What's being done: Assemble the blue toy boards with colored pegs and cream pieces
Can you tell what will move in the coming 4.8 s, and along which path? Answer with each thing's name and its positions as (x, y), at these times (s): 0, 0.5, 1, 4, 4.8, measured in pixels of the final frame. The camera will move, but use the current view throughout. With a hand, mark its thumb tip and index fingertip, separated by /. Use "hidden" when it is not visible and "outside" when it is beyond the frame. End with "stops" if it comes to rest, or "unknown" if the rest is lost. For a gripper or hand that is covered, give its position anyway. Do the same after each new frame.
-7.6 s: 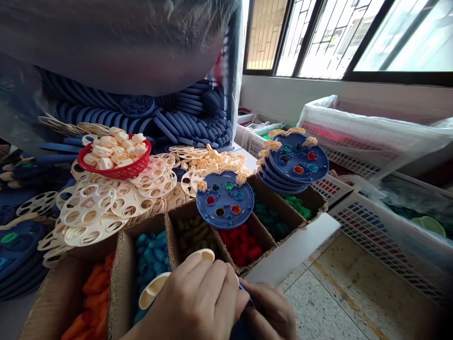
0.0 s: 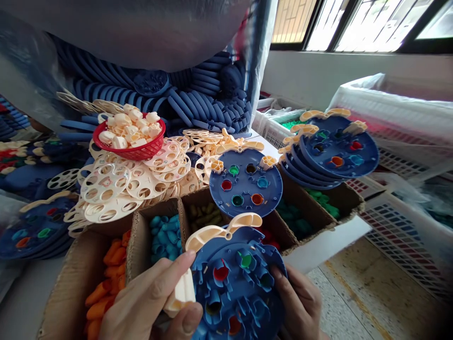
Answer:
blue round toy board: (237, 288) (234, 289) (235, 292) hidden outside
cream plastic connector piece: hidden (203, 290) (191, 291) hidden hidden
cream plastic connector piece: hidden hidden hidden (239, 267) (229, 321)

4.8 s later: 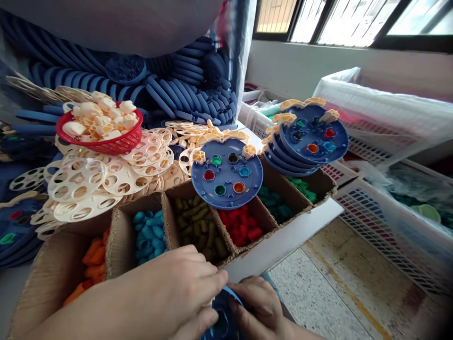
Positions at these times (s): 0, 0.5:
blue round toy board: (223, 319) (207, 331)
cream plastic connector piece: (210, 302) (203, 289)
left hand: (217, 307)/(227, 297) (209, 305)/(208, 292)

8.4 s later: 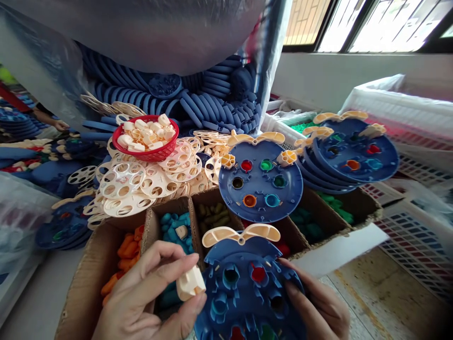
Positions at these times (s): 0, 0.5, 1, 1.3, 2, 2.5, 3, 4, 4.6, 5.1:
blue round toy board: (248, 300) (247, 305) (248, 311) (243, 313) (251, 320) (245, 314) (243, 317) (239, 322) (257, 319) (271, 330)
cream plastic connector piece: (190, 282) (207, 293) (196, 294) (200, 293) (199, 312) (198, 323) (197, 328) (193, 338) hidden hidden
left hand: (190, 288)/(195, 262) (208, 293)/(213, 278) (199, 297)/(199, 256) (217, 296)/(215, 251) unknown
right hand: (285, 280)/(283, 262) (287, 287)/(283, 267) (293, 293)/(284, 271) (288, 297)/(282, 275) (304, 301)/(289, 269) (287, 297)/(280, 276) unknown

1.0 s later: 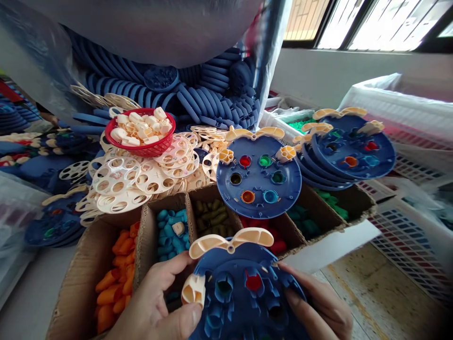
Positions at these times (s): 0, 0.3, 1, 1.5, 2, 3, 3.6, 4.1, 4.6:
blue round toy board: (245, 307) (240, 309) (248, 315) (241, 309) (240, 312) (236, 317) (254, 314) (268, 324) outside
cream plastic connector piece: (193, 291) (197, 290) (196, 308) (195, 319) (193, 324) (189, 334) hidden hidden hidden
cream plastic connector piece: (178, 228) (178, 228) (178, 228) hidden hidden hidden hidden hidden (237, 314)
left hand: (196, 294)/(197, 252) (214, 292)/(212, 247) unknown
right hand: (290, 288)/(282, 267) (285, 292)/(279, 271) (300, 296)/(286, 264) (284, 291)/(277, 272) unknown

